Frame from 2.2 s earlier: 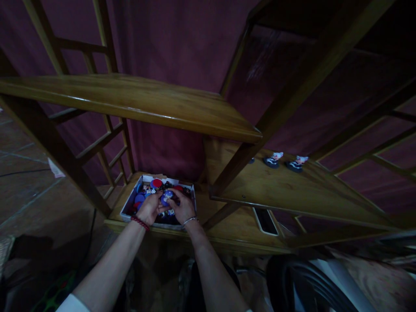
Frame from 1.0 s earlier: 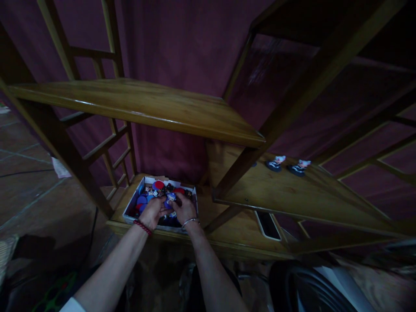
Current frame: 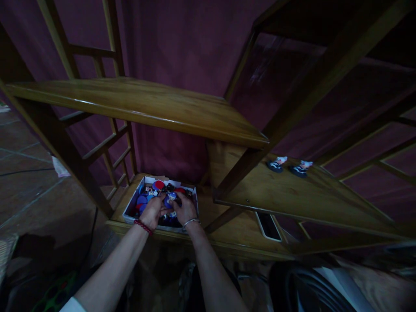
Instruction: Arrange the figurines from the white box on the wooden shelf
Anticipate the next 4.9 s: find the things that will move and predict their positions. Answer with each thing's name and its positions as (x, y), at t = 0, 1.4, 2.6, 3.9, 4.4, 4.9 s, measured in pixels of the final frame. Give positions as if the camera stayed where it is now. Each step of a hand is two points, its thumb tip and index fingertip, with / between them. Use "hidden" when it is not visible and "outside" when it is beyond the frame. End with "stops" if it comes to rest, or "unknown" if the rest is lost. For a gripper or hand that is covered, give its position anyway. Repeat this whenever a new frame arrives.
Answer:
small figurine with purple base: (170, 199) (171, 218) (245, 303) (323, 217) (301, 192) (271, 177)
left hand: (167, 197)/(171, 196) (170, 221)/(170, 217) (228, 284)/(237, 294) (296, 221)/(308, 217) (279, 205)/(285, 195) (264, 196)/(268, 186)
right hand: (172, 201)/(171, 193) (174, 217)/(172, 204) (230, 269)/(224, 245) (286, 203)/(280, 186) (276, 185)/(272, 172) (263, 177)/(259, 165)

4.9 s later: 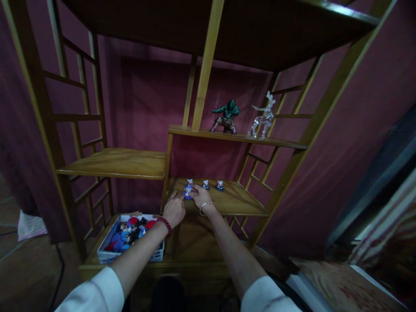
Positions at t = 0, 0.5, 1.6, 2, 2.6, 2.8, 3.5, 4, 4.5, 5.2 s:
right hand: (189, 194)/(187, 187) (188, 194)/(186, 187) (199, 192)/(195, 189) (192, 191)/(194, 183) (191, 189)/(191, 184) (190, 188)/(190, 184) (191, 188)/(190, 183) (202, 192)/(202, 189) (206, 192)/(209, 187) (203, 188)/(207, 185)

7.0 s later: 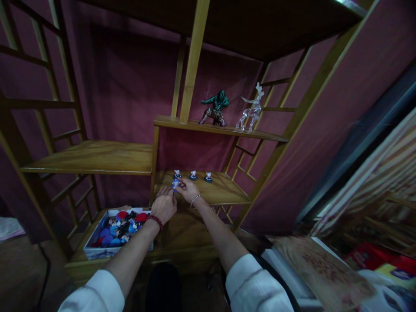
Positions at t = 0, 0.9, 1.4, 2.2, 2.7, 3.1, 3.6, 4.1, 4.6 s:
left hand: (174, 197)/(175, 190) (174, 197)/(175, 189) (174, 198)/(177, 189) (175, 197)/(175, 188) (175, 197)/(173, 188) (174, 209)/(175, 198) (166, 230)/(172, 210) (146, 241)/(152, 223) (128, 243)/(135, 233)
right hand: (175, 188)/(176, 181) (178, 188)/(177, 181) (178, 188)/(177, 182) (178, 187)/(177, 184) (180, 188)/(179, 184) (183, 193)/(181, 189) (174, 208)/(171, 205) (154, 227)/(147, 223) (135, 234)/(128, 231)

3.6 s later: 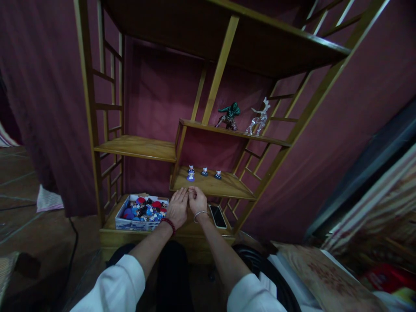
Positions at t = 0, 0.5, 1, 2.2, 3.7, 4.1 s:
left hand: (185, 206)/(189, 193) (168, 213)/(173, 202) (152, 215)/(157, 210) (142, 211)/(142, 212) unknown
right hand: (191, 191)/(189, 189) (175, 204)/(169, 201) (158, 211)/(152, 208) (151, 211)/(148, 211) (158, 213)/(154, 212) (158, 214)/(153, 210)

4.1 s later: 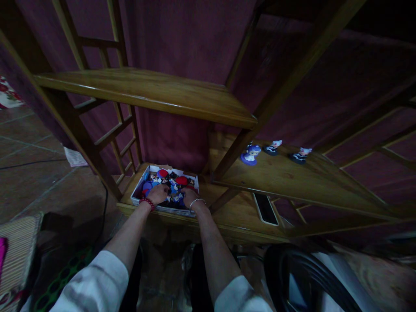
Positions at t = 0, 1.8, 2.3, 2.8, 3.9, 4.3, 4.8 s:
right hand: (184, 199)/(178, 192) (179, 191)/(177, 184) (171, 192)/(170, 185) (169, 191)/(167, 184) (175, 186)/(172, 182) (171, 187)/(170, 183) (174, 188)/(175, 185)

